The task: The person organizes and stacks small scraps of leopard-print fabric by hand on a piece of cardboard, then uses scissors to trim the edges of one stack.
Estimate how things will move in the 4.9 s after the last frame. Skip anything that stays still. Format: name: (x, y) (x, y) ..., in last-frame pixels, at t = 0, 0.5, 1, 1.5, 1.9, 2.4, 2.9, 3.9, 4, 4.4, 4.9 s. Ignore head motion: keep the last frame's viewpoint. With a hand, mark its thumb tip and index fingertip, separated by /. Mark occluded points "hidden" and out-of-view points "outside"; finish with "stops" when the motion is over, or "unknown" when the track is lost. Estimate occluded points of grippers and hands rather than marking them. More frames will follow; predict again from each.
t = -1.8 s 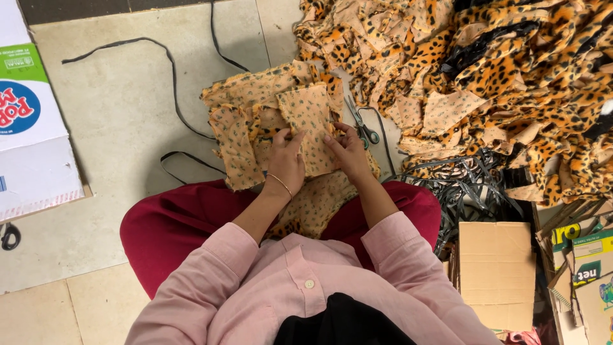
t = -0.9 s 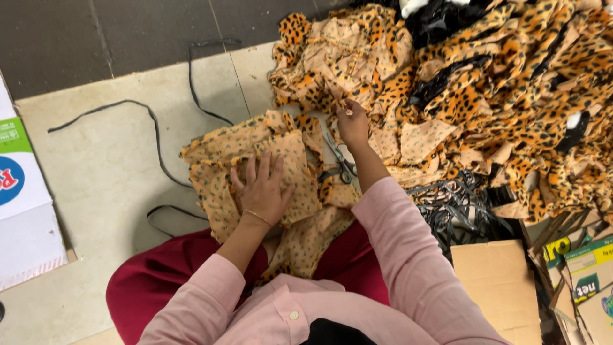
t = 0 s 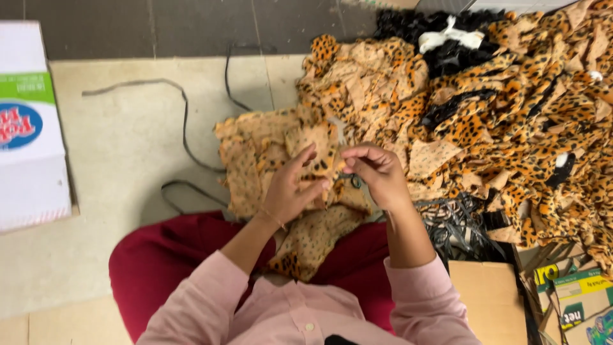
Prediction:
small narrow leopard-print scrap: (324, 159) (285, 207) (273, 162) (282, 153) (282, 152) hidden hidden hidden hidden hidden hidden
squarish leopard-print scrap: hidden hidden hidden hidden hidden hidden (410, 110) (410, 110) (410, 109) (389, 140) (352, 139)
left hand: (332, 186)/(316, 143) (268, 181)/(268, 166) (257, 164)/(252, 146) (277, 172)/(278, 163) (277, 161)/(277, 150) (328, 156)/(331, 136) (409, 150)/(404, 137) (411, 116)/(413, 92) (404, 112)/(398, 112) (390, 140)/(389, 138) (341, 134)/(336, 131)
right hand: (347, 161)/(342, 153) (288, 199)/(290, 190) (279, 169)/(275, 143) (290, 165)/(288, 144) (286, 169)/(290, 158) (338, 152)/(340, 144) (423, 150)/(447, 147) (402, 135)/(406, 128) (403, 134)/(404, 129) (419, 134)/(414, 127) (380, 143)/(382, 128)

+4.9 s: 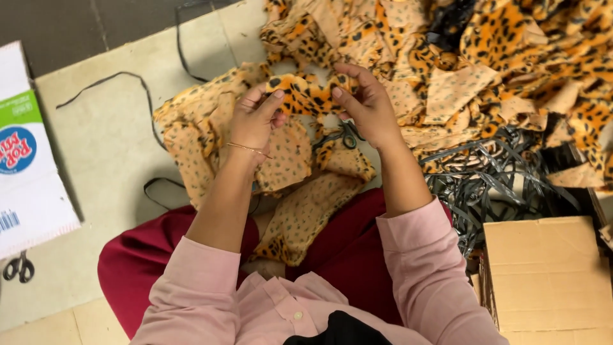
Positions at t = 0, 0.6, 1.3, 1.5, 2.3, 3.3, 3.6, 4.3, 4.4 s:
squarish leopard-print scrap: (308, 94) (269, 156) (225, 134) (217, 135) (230, 168) (234, 169) stops
left hand: (283, 91)/(279, 89) (273, 134)/(266, 118) (198, 132)/(187, 103) (194, 142)/(170, 105) (201, 172)/(182, 133) (210, 170)/(188, 136) (214, 166)/(187, 136) (220, 131)/(163, 97) (263, 99)/(219, 56)
right hand: (339, 91)/(340, 69) (266, 166)/(240, 130) (240, 125)/(222, 96) (227, 128)/(211, 95) (241, 157)/(228, 134) (251, 150)/(241, 135) (244, 147)/(242, 134) (304, 94)/(304, 84) (308, 85)/(312, 72)

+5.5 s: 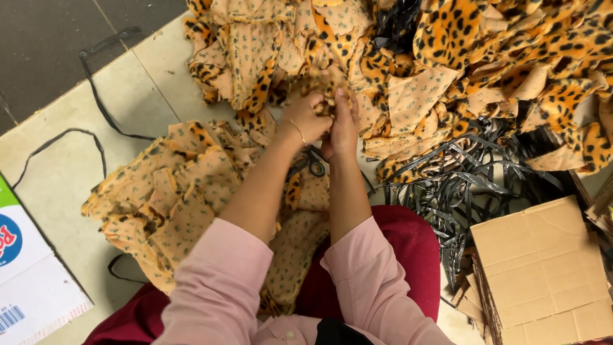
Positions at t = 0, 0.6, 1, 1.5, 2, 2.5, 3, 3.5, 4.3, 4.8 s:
folded leopard-print scrap: hidden hidden (340, 69) (331, 107) (319, 132) (222, 224) (202, 205) (191, 189) (169, 190) (174, 188)
crumpled bunch of leopard-print scraps: (311, 72) (312, 55) (312, 51) (285, 116) (275, 144) stops
left hand: (339, 125)/(331, 106) (314, 71)/(292, 47) (333, 101)/(321, 84) (320, 134)/(310, 130) (287, 185)/(306, 144) (173, 287)/(174, 271) (144, 277)/(132, 295) (128, 238)/(127, 230) (108, 241)/(66, 236) (137, 238)/(122, 210)
right hand: (340, 86)/(350, 84) (348, 81)/(345, 78) (342, 81)/(353, 83) (332, 114)/(347, 118) (290, 179)/(293, 146) (214, 266)/(220, 240) (189, 264)/(178, 238) (160, 205)/(151, 188) (151, 212)/(138, 203) (136, 233)/(124, 202)

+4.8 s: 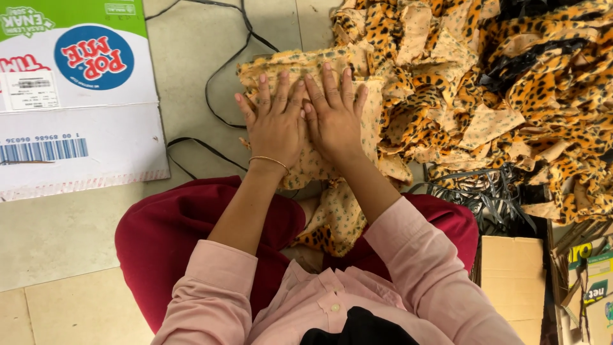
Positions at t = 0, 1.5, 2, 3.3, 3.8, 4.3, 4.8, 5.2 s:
wide leopard-print scrap: hidden hidden (403, 82) (329, 107) (320, 90) (323, 88) (320, 80) (316, 80)
left hand: (303, 110)/(301, 81) (297, 108)/(296, 83) (313, 105)/(310, 85) (305, 93)/(289, 90) (290, 99)/(272, 72) (285, 86)/(295, 75) (277, 90)/(280, 70) (272, 89)/(274, 68)
right hand: (307, 105)/(307, 75) (302, 98)/(303, 75) (415, 89)/(409, 83) (378, 122)/(370, 94) (378, 95)/(370, 63) (370, 85)/(366, 79) (379, 58)/(387, 48) (375, 59)/(380, 56)

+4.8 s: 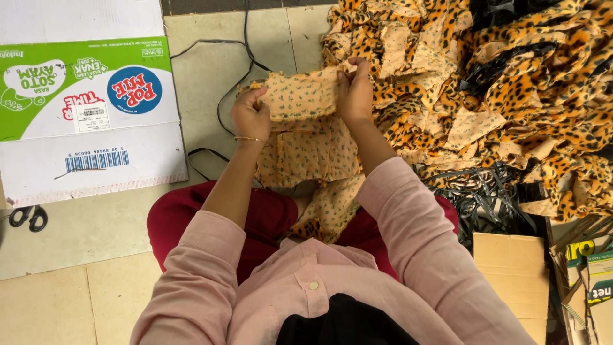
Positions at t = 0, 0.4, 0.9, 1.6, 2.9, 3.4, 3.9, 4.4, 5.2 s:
thin leopard-print strip: hidden hidden hidden hidden hidden hidden (380, 106) (414, 70) (319, 96)
ragged leopard-print scrap: hidden hidden hidden hidden hidden hidden hidden (405, 94) (311, 120)
left hand: (263, 104)/(265, 88) (259, 104)/(260, 87) (276, 102)/(282, 86) (299, 118)/(297, 97) (296, 116)/(296, 94) (304, 110)/(301, 89) (321, 110)/(306, 85) (333, 114)/(321, 83) (305, 104)/(309, 100)
right hand: (346, 73)/(351, 64) (344, 73)/(348, 71) (326, 84)/(328, 80) (300, 107)/(303, 88) (300, 106)/(304, 88) (322, 90)/(318, 86) (380, 106)/(385, 99) (418, 77)/(412, 72) (334, 92)/(331, 80)

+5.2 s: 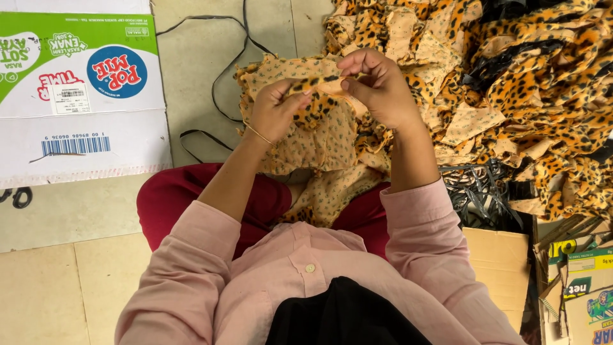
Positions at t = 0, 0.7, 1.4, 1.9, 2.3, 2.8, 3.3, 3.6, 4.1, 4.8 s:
thin leopard-print strip: (326, 86) (303, 138) (298, 135) (298, 135) (298, 135) hidden hidden hidden hidden hidden
ragged leopard-print scrap: (314, 110) (306, 109) (308, 93) (306, 107) (301, 111) (299, 111) hidden hidden hidden hidden
small leopard-print scrap: hidden hidden hidden hidden hidden hidden hidden hidden (395, 117) (361, 101)
left hand: (308, 93)/(313, 88) (273, 137)/(262, 131) (297, 92)/(291, 86) (277, 112)/(272, 100) (260, 112)/(258, 95) (293, 99)/(289, 78) (290, 96)/(283, 78) (289, 97)/(283, 77) (328, 98)/(314, 69) (349, 109)/(356, 61)
right hand: (341, 82)/(339, 69) (329, 126)/(328, 120) (310, 107)/(312, 87) (334, 107)/(339, 86) (337, 109)/(342, 88) (300, 91)/(303, 69) (294, 87)/(297, 69) (294, 89)/(297, 69) (376, 128)/(396, 122) (377, 106)/(358, 91)

